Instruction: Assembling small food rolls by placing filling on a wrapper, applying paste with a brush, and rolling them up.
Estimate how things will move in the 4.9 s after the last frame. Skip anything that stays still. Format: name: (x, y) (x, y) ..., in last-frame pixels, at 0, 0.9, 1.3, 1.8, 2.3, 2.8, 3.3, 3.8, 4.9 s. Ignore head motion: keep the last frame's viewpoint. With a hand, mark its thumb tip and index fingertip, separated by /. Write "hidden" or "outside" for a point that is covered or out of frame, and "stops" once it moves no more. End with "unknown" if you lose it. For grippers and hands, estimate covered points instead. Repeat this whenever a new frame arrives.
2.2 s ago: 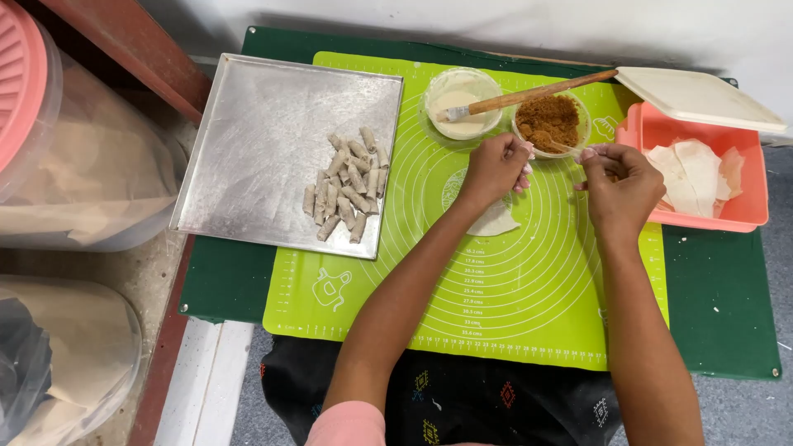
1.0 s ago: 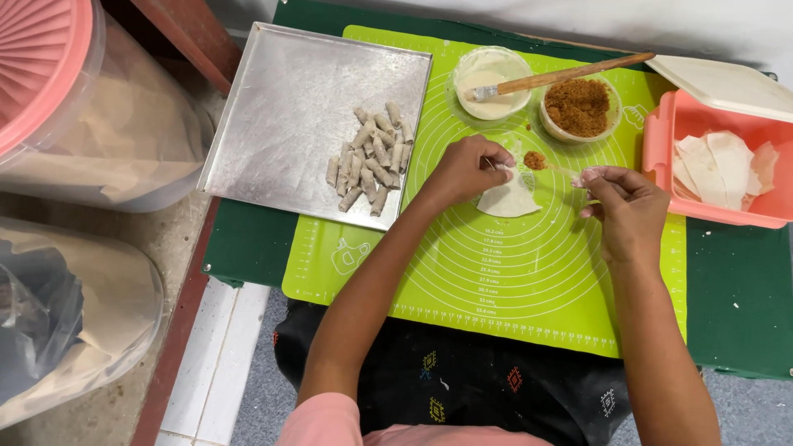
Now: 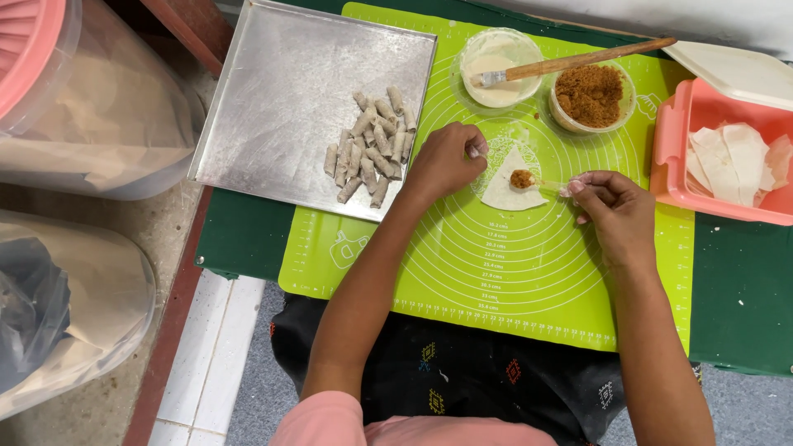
small clear plastic spoon: (541, 185) (539, 184) (541, 184) (544, 182) (545, 182) (548, 181) (546, 184) (551, 177) (573, 156)
left hand: (480, 158)/(481, 158) (491, 179)/(497, 163) (487, 172)/(497, 165) (469, 150)/(462, 155) (456, 140)/(462, 130) (470, 131)/(469, 129) (502, 167)/(501, 165) (507, 200)/(503, 180) (508, 171)/(501, 172)
right hand: (571, 186)/(576, 181) (570, 186)/(576, 180) (571, 187)/(579, 180) (575, 184)/(585, 179) (576, 184)/(584, 179) (579, 182)/(588, 179) (576, 184)/(584, 179) (581, 178)/(590, 174) (605, 176)/(608, 166)

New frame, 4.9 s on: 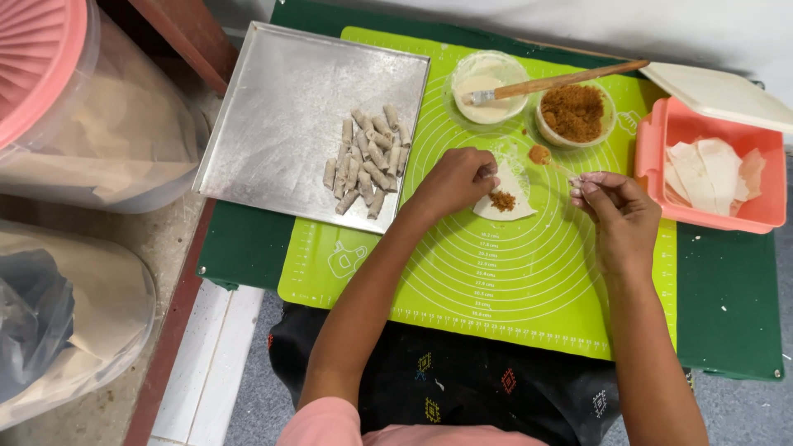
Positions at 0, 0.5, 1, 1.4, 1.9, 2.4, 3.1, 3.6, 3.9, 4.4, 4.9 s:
small clear plastic spoon: (556, 167) (598, 130) (593, 130) (589, 128) (583, 125) (578, 123) stops
wooden-handled brush: (556, 82) (556, 82) (556, 82) (554, 82) (547, 117) (615, 122) (619, 162) (626, 164) (629, 168) (623, 171) (621, 172)
left hand: (496, 182)/(490, 183) (559, 144)/(553, 152) (534, 141)/(532, 145) (462, 104)/(456, 111) (467, 107)/(457, 119) (463, 106)/(456, 117) (488, 164)/(480, 157) (485, 180)/(483, 166) (486, 181)/(482, 165) stops
right hand: (585, 185)/(588, 176) (621, 142)/(624, 133) (622, 114)/(628, 108) (586, 70)/(583, 71) (564, 118)/(563, 114) (656, 111)/(645, 118) (664, 148)/(648, 161) (667, 151)/(657, 162) (670, 153)/(662, 166) (664, 156)/(657, 167) (665, 158)/(654, 166)

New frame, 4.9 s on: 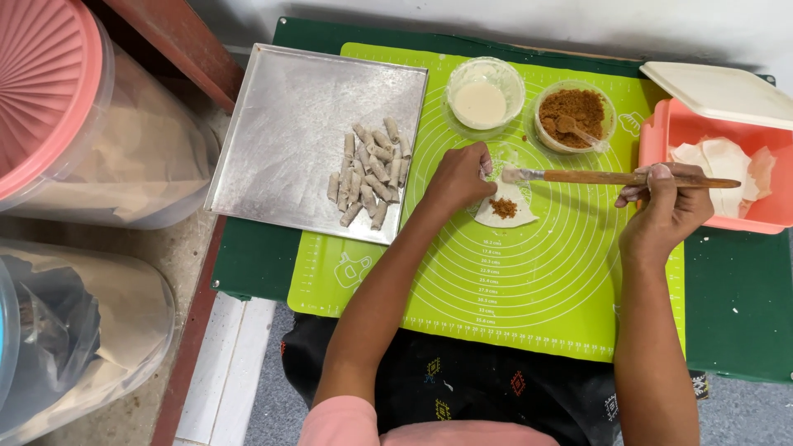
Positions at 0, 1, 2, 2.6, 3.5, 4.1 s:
wooden-handled brush: (619, 178) (629, 183) (637, 108) (543, 80) stops
left hand: (492, 190)/(484, 174) (490, 192)/(481, 176) (468, 128)/(463, 112) (463, 133)/(461, 114) (485, 183)/(489, 191) (482, 184)/(483, 190)
right hand: (662, 165)/(651, 173) (674, 174)/(665, 175) (696, 98)/(668, 116) (578, 67)/(566, 77) (470, 230)/(486, 222) (471, 222)/(484, 218)

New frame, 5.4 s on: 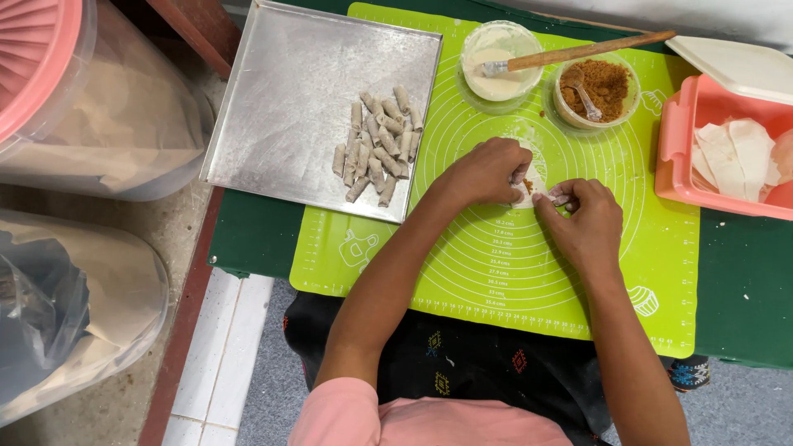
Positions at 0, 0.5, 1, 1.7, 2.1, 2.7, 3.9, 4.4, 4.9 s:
left hand: (516, 196)/(510, 183) (515, 200)/(511, 184) (509, 203)/(513, 185) (515, 195)/(511, 201) (514, 193)/(507, 195) (509, 191)/(514, 189) (514, 187)/(514, 187) (511, 183)/(509, 180) (510, 180)/(509, 178)
right hand: (539, 200)/(557, 199) (529, 200)/(528, 193) (535, 205)/(525, 196) (532, 210)/(529, 195) (531, 197)/(533, 193) (533, 196)/(535, 185) (533, 184)/(541, 184) (529, 185)/(530, 177) (527, 180)/(533, 170)

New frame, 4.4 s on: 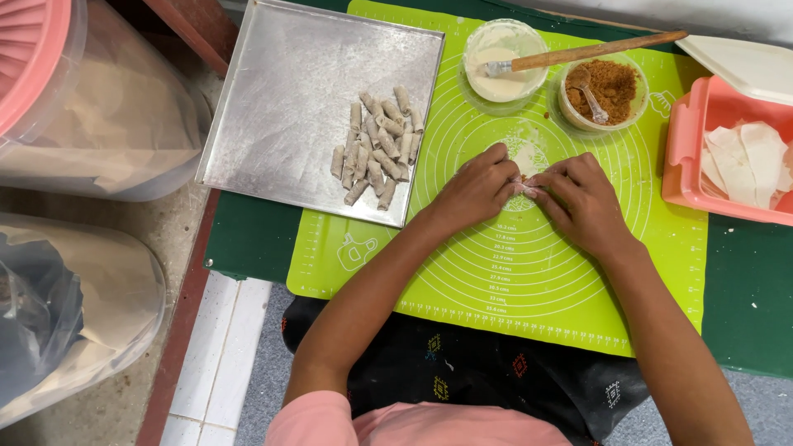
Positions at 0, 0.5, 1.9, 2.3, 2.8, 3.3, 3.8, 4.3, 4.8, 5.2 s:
white pastry wrapper: (523, 183) (523, 178) (521, 171) (521, 170) (523, 170) (526, 164) (528, 168) stops
left hand: (512, 187)/(511, 184) (512, 184)/(511, 183) (509, 173)/(507, 174) (511, 169)/(511, 174) (509, 168)/(509, 176) (515, 165)/(513, 170) (521, 165)/(523, 163) (521, 167)/(522, 161) (519, 173)/(520, 163) (519, 172)/(520, 175)
right hand: (531, 190)/(532, 181) (529, 185)/(535, 174) (529, 174)/(529, 168) (530, 170)/(536, 167) (526, 176)/(528, 164) (532, 171)/(534, 158) stops

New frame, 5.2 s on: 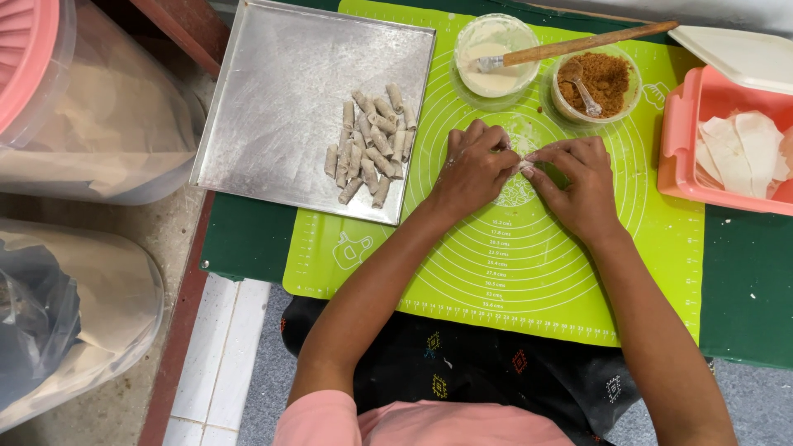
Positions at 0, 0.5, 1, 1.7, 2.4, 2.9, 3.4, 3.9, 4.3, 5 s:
white pastry wrapper: (523, 165) (524, 164) (532, 143) (432, 86) (381, 101) (379, 101) hidden hidden hidden hidden
white pastry wrapper: hidden hidden hidden hidden hidden hidden (775, 146) (775, 146) (789, 154) (566, 173)
left hand: (514, 166)/(514, 169) (511, 167)/(517, 159) (523, 149)/(522, 139) (409, 113)/(412, 91) (365, 111)/(372, 103) (362, 99)/(367, 88) (608, 164)/(587, 167) (736, 180)/(747, 155) (721, 181)/(737, 164) (547, 151)/(559, 151)
right hand: (527, 169)/(531, 157) (531, 167)/(531, 157) (542, 162)/(551, 148) (442, 89)/(446, 84) (383, 85)/(387, 82) (431, 75)/(422, 79) (647, 176)/(650, 183) (762, 160)/(775, 162) outside (606, 135)/(591, 130)

